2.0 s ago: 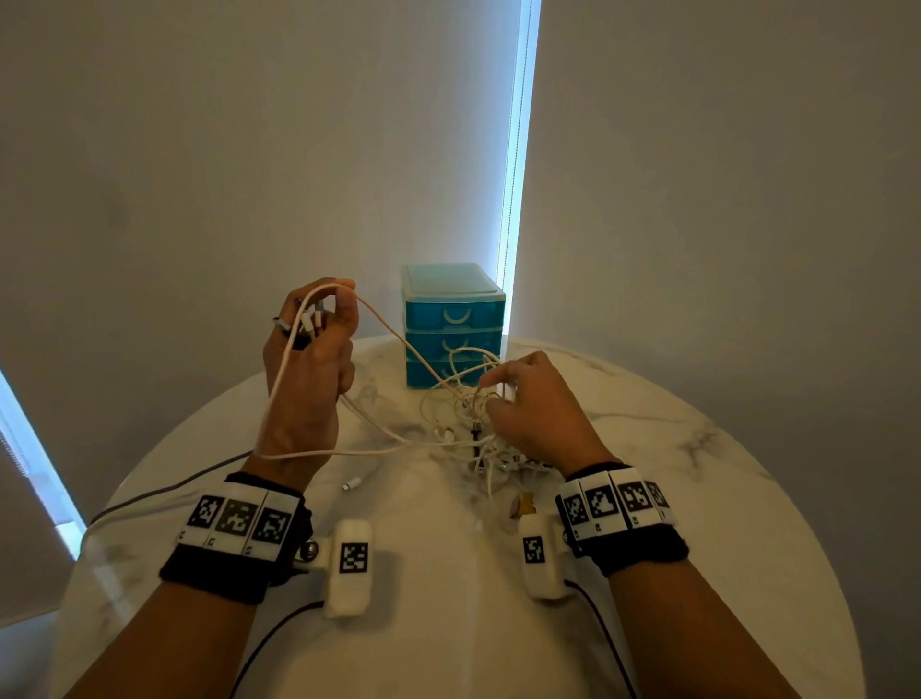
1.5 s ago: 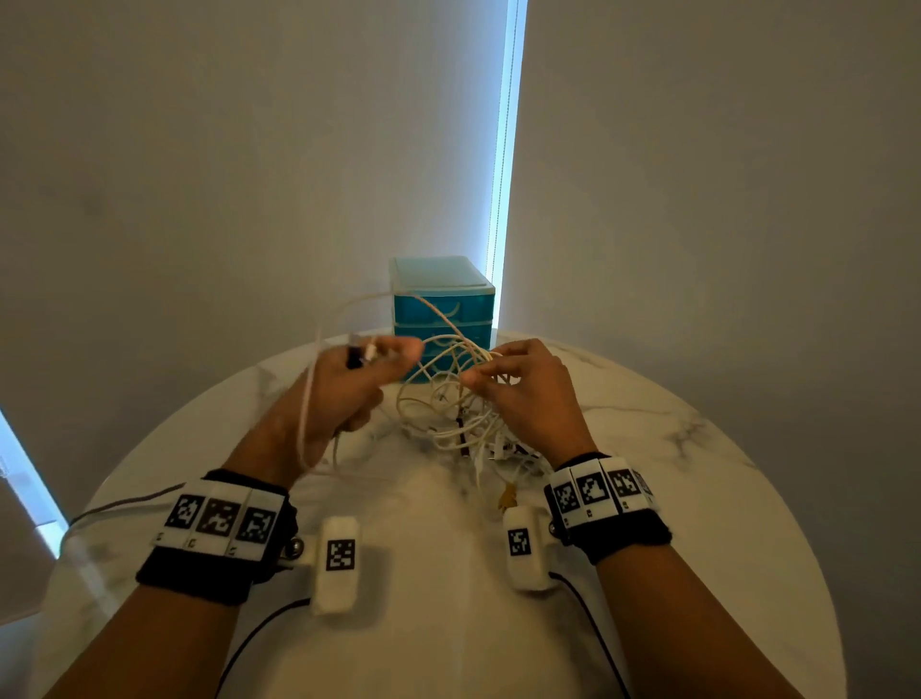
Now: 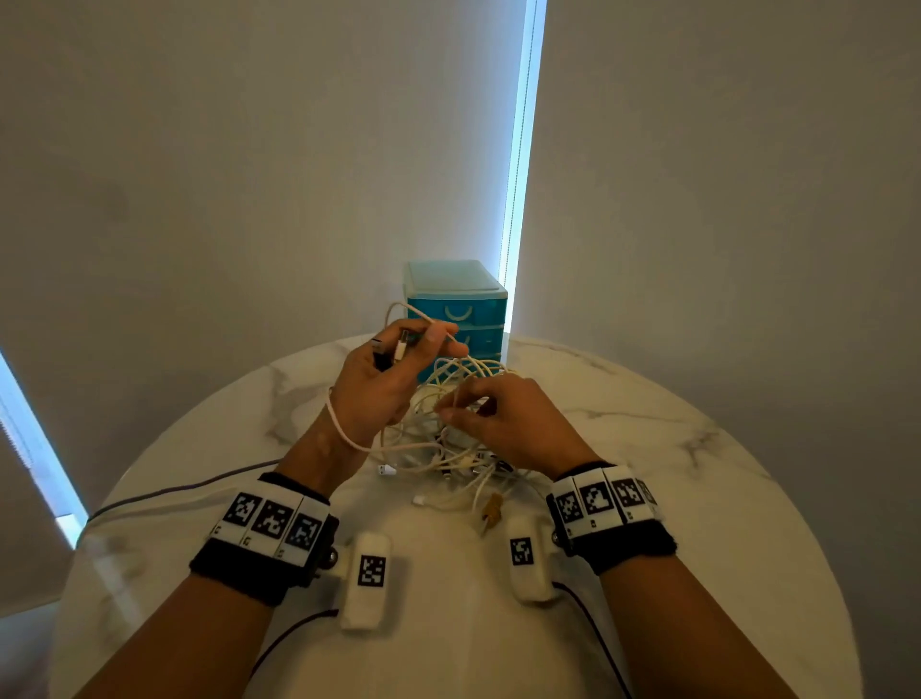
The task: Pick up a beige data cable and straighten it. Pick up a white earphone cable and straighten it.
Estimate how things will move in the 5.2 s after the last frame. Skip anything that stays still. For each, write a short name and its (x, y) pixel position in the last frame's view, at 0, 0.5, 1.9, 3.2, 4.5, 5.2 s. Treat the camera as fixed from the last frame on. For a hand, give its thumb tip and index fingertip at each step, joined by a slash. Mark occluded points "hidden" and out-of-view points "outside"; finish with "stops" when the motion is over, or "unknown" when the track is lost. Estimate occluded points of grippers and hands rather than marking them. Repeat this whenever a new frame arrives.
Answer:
beige data cable: (403, 307) (433, 397) (561, 219) (292, 400) (316, 404) (171, 458)
black USB cable: (180, 487) (165, 498) (341, 405) (260, 424) (220, 444) (122, 580)
tangle of white earphone cables: (458, 425) (458, 416) (376, 462) (376, 462) (376, 462) (450, 436)
left hand: (425, 329)/(439, 328) (454, 409)/(461, 391) (376, 430)/(367, 451) (286, 198)/(402, 342) (179, 465)/(183, 383) (429, 293)/(451, 343)
right hand: (444, 412)/(442, 409) (486, 371)/(490, 377) (647, 265)/(632, 234) (347, 269)/(371, 291) (430, 240)/(442, 270) (465, 357)/(478, 376)

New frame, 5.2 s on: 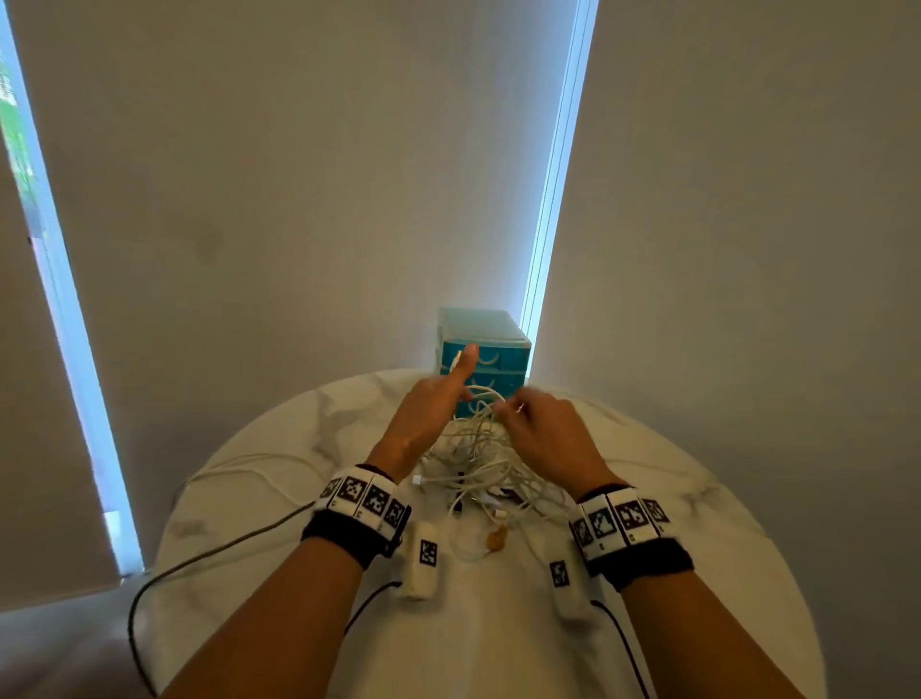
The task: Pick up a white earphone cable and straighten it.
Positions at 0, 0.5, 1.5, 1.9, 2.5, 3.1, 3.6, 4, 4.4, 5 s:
beige data cable: (259, 457) (280, 444) (282, 444) (280, 447) (279, 447) (273, 445) (275, 450) (269, 447) (270, 453) (274, 455)
tangle of white earphone cables: (482, 458) (478, 453) (495, 442) (488, 450) (495, 448) (492, 449) (489, 454) (489, 452) (487, 452) (470, 459)
thick white charging cable: hidden hidden hidden hidden hidden hidden hidden (511, 419) (552, 362) (462, 383)
left hand: (470, 344)/(483, 385) (461, 385)/(463, 402) (486, 422)/(490, 420) (481, 428)/(483, 438) (474, 419)/(479, 433) (468, 423)/(474, 431) (480, 408)/(487, 433) (476, 410)/(477, 429) (452, 404)/(450, 429) (386, 336)/(446, 370)
right hand: (493, 398)/(503, 415) (481, 485)/(480, 478) (516, 432)/(511, 430) (505, 421)/(502, 437) (515, 429)/(525, 422) (533, 414)/(523, 412) (520, 408)/(514, 401) (523, 408)/(524, 400) (578, 396)/(580, 379) (495, 417)/(487, 400)

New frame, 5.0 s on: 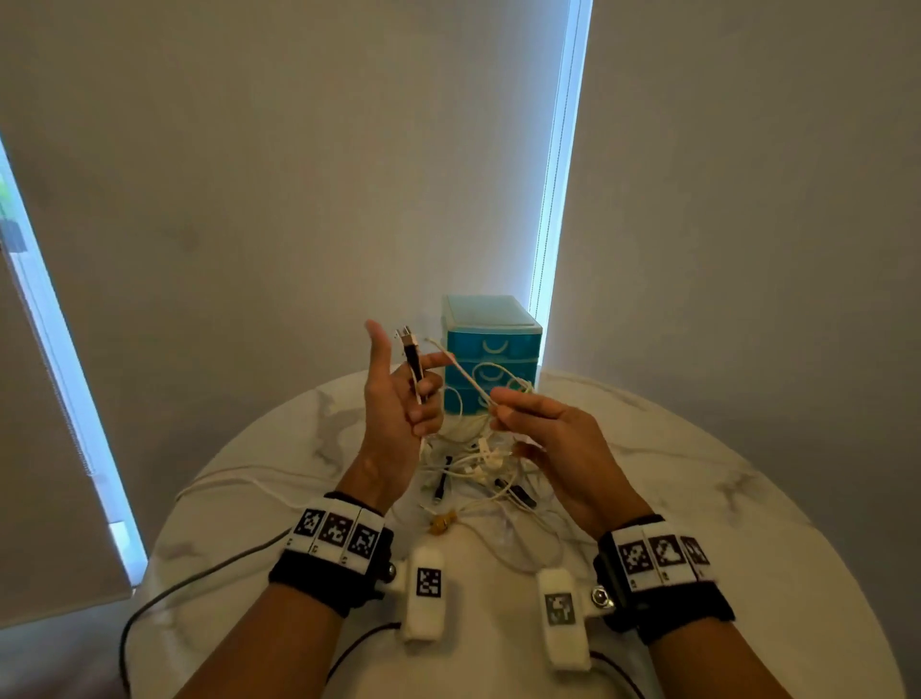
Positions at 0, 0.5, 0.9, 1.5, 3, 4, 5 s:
black USB cable: (202, 574) (199, 578) (203, 601) (204, 598) (188, 608) (204, 592) (201, 601)
tangle of white earphone cables: (478, 461) (478, 461) (484, 459) (492, 464) (485, 456) (493, 468) (505, 475)
thick white charging cable: (468, 375) (495, 422) (483, 471) (509, 505) (560, 385) (521, 416) (543, 416)
left hand: (380, 327)/(450, 362) (467, 363)/(450, 395) (471, 371)/(451, 389) (486, 406)/(503, 418) (460, 399)/(447, 427) (507, 405)/(499, 430) (511, 434)/(491, 456)
right hand: (506, 411)/(497, 392) (548, 391)/(550, 382) (517, 407)/(496, 402) (526, 395)/(509, 430) (554, 390)/(561, 354) (536, 392)/(520, 367) (552, 384)/(556, 377)

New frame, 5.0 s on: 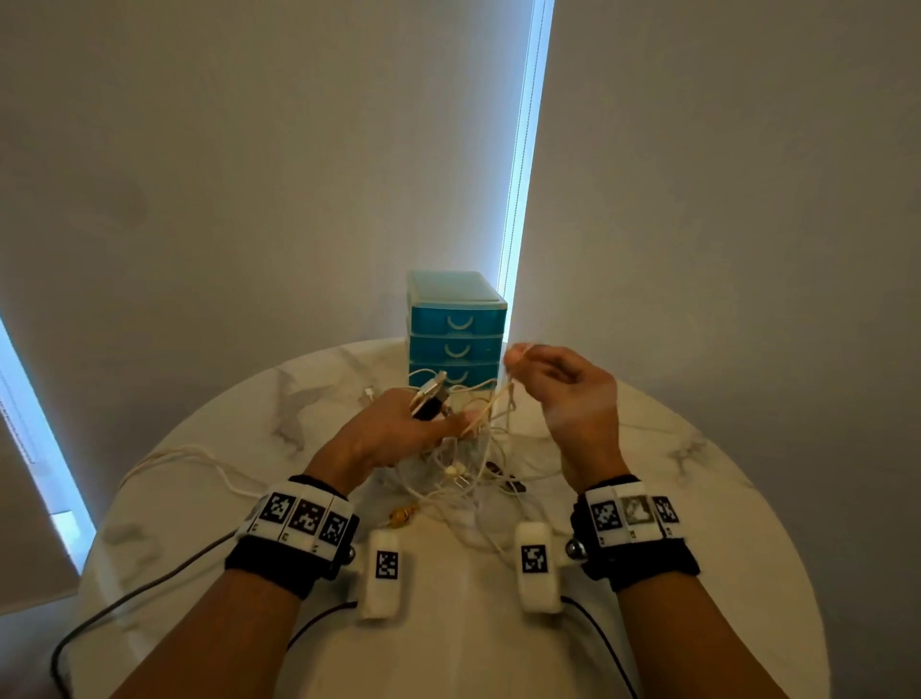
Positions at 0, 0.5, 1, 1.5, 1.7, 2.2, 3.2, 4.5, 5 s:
beige data cable: (202, 454) (217, 461) (220, 458) (213, 460) (214, 460) (206, 459) (215, 459) (186, 463) (208, 406)
black USB cable: (151, 584) (160, 576) (164, 574) (157, 578) (153, 590) (153, 592) (145, 588) (154, 604) (194, 411)
tangle of white earphone cables: (468, 447) (466, 452) (461, 447) (455, 444) (465, 451) (487, 417) (455, 425) (472, 429) (489, 443)
thick white charging cable: (507, 389) (649, 464) (597, 405) (575, 381) (581, 349) (614, 283) (545, 354) (517, 456) (465, 544)
left hand: (474, 408)/(455, 430) (480, 384)/(477, 379) (449, 358)/(448, 371) (445, 345)/(448, 361) (479, 388)/(481, 392) (457, 382)/(464, 404) (429, 329)/(437, 350) (452, 374)/(432, 407) (282, 270)/(253, 296)
right hand: (515, 357)/(520, 350) (504, 354)/(508, 358) (495, 361)/(488, 396) (461, 408)/(469, 388) (498, 378)/(501, 376) (541, 336)/(544, 333) (492, 399)/(492, 386) (572, 337)/(560, 352) (613, 324)/(596, 307)

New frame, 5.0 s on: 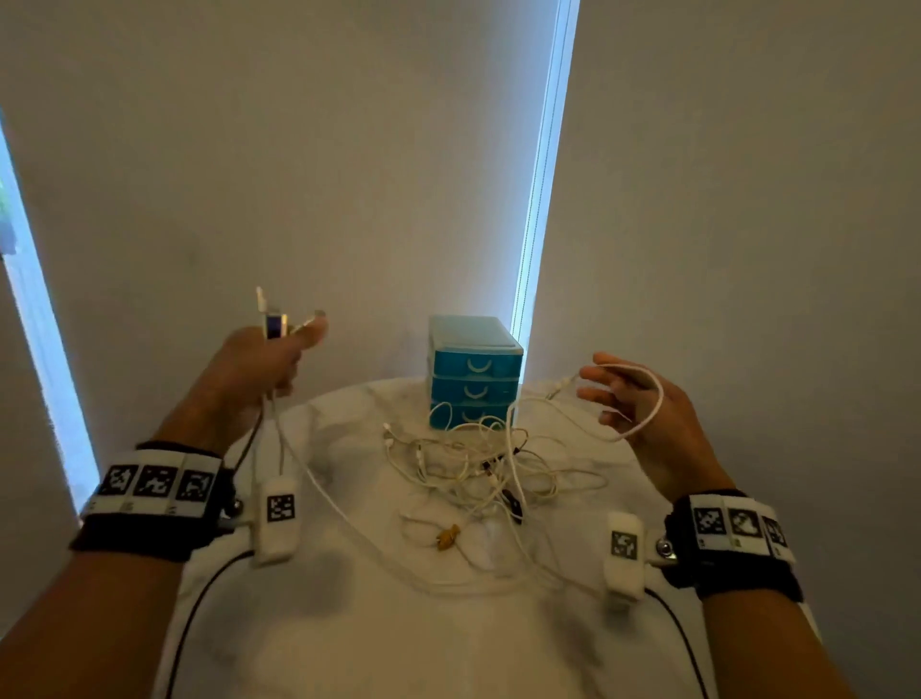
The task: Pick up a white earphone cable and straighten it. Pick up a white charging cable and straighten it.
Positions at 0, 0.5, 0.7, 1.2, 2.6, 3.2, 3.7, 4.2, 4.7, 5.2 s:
beige data cable: (259, 440) outside (169, 423) (358, 496) (369, 515) (193, 569) (212, 556) (459, 435) (357, 471) (366, 476)
black USB cable: (247, 444) outside (112, 571) (418, 442) (446, 442) (453, 437) (455, 439) (477, 432) (349, 468) (325, 479)
thick white charging cable: (482, 576) (113, 494) (57, 685) (432, 413) (462, 424) (467, 429) (466, 431) (486, 433) (373, 469) (300, 469)
left hand: (328, 321)/(303, 344) outside (271, 264)/(255, 294) (422, 415)/(437, 444) (455, 418)/(454, 445) (460, 429)/(449, 452) (455, 412)/(451, 437) (482, 436)/(475, 427) (199, 544)/(192, 543) (213, 494)/(269, 421)
right hand: (619, 374)/(604, 357) (416, 379)/(380, 321) (398, 413)/(374, 393) (454, 403)/(452, 388) (465, 429)/(480, 409) (474, 411)/(471, 400) (471, 418)/(465, 412) (471, 426)/(473, 414) (502, 409)/(508, 399) (491, 413)/(496, 401)

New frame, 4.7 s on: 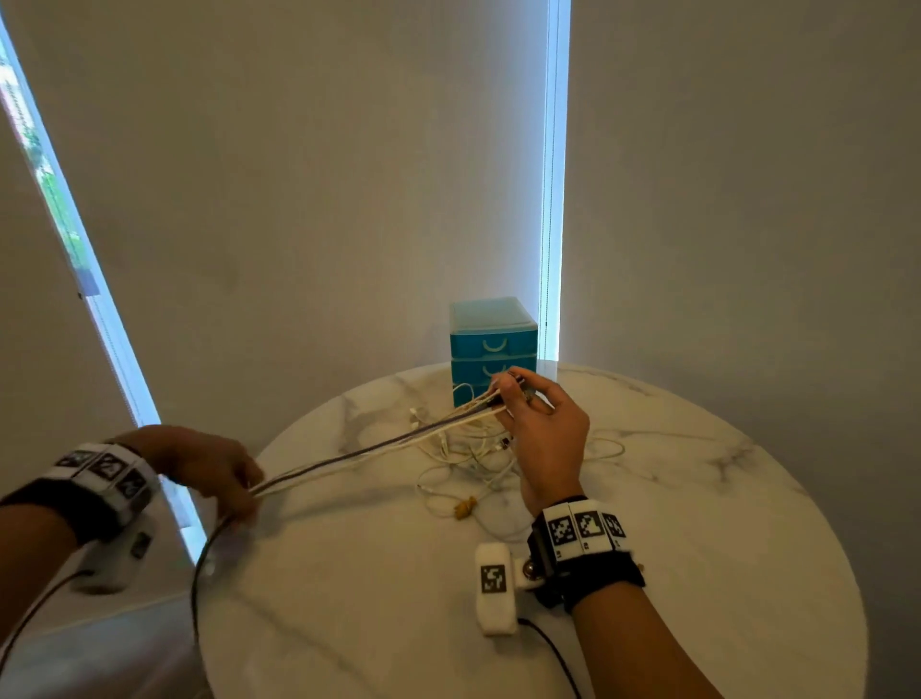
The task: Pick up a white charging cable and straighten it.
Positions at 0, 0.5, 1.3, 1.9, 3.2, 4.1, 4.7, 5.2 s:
beige data cable: (374, 453) (380, 455) (261, 480) (261, 491) (264, 484) (272, 470) (267, 487) (271, 480)
black USB cable: (367, 450) (344, 460) (251, 495) (246, 517) (245, 515) (239, 518) (243, 532) (244, 529)
tangle of white earphone cables: (475, 454) (475, 454) (475, 454) (475, 454) (475, 454) (475, 454) (498, 440) (500, 447)
thick white charging cable: (389, 450) (321, 452) (294, 447) (268, 460) (301, 448) (298, 447) (302, 448) (311, 442)
thin white charging cable: hidden hidden (420, 432) (412, 429) (414, 405) (442, 441) (452, 442) (496, 404)
left hand: (247, 522)/(243, 522) (258, 480)/(302, 414) (381, 338)/(425, 372) (371, 369)/(375, 396) (389, 363)/(416, 384) (373, 344)/(380, 376) (454, 395)/(456, 416) (468, 410)/(479, 425)
right hand: (503, 384)/(511, 375) (491, 389)/(498, 378) (496, 374)/(496, 373) (428, 450)/(433, 433) (428, 425)/(413, 422) (473, 422)/(469, 413) (465, 424)/(462, 421) (534, 383)/(544, 390)

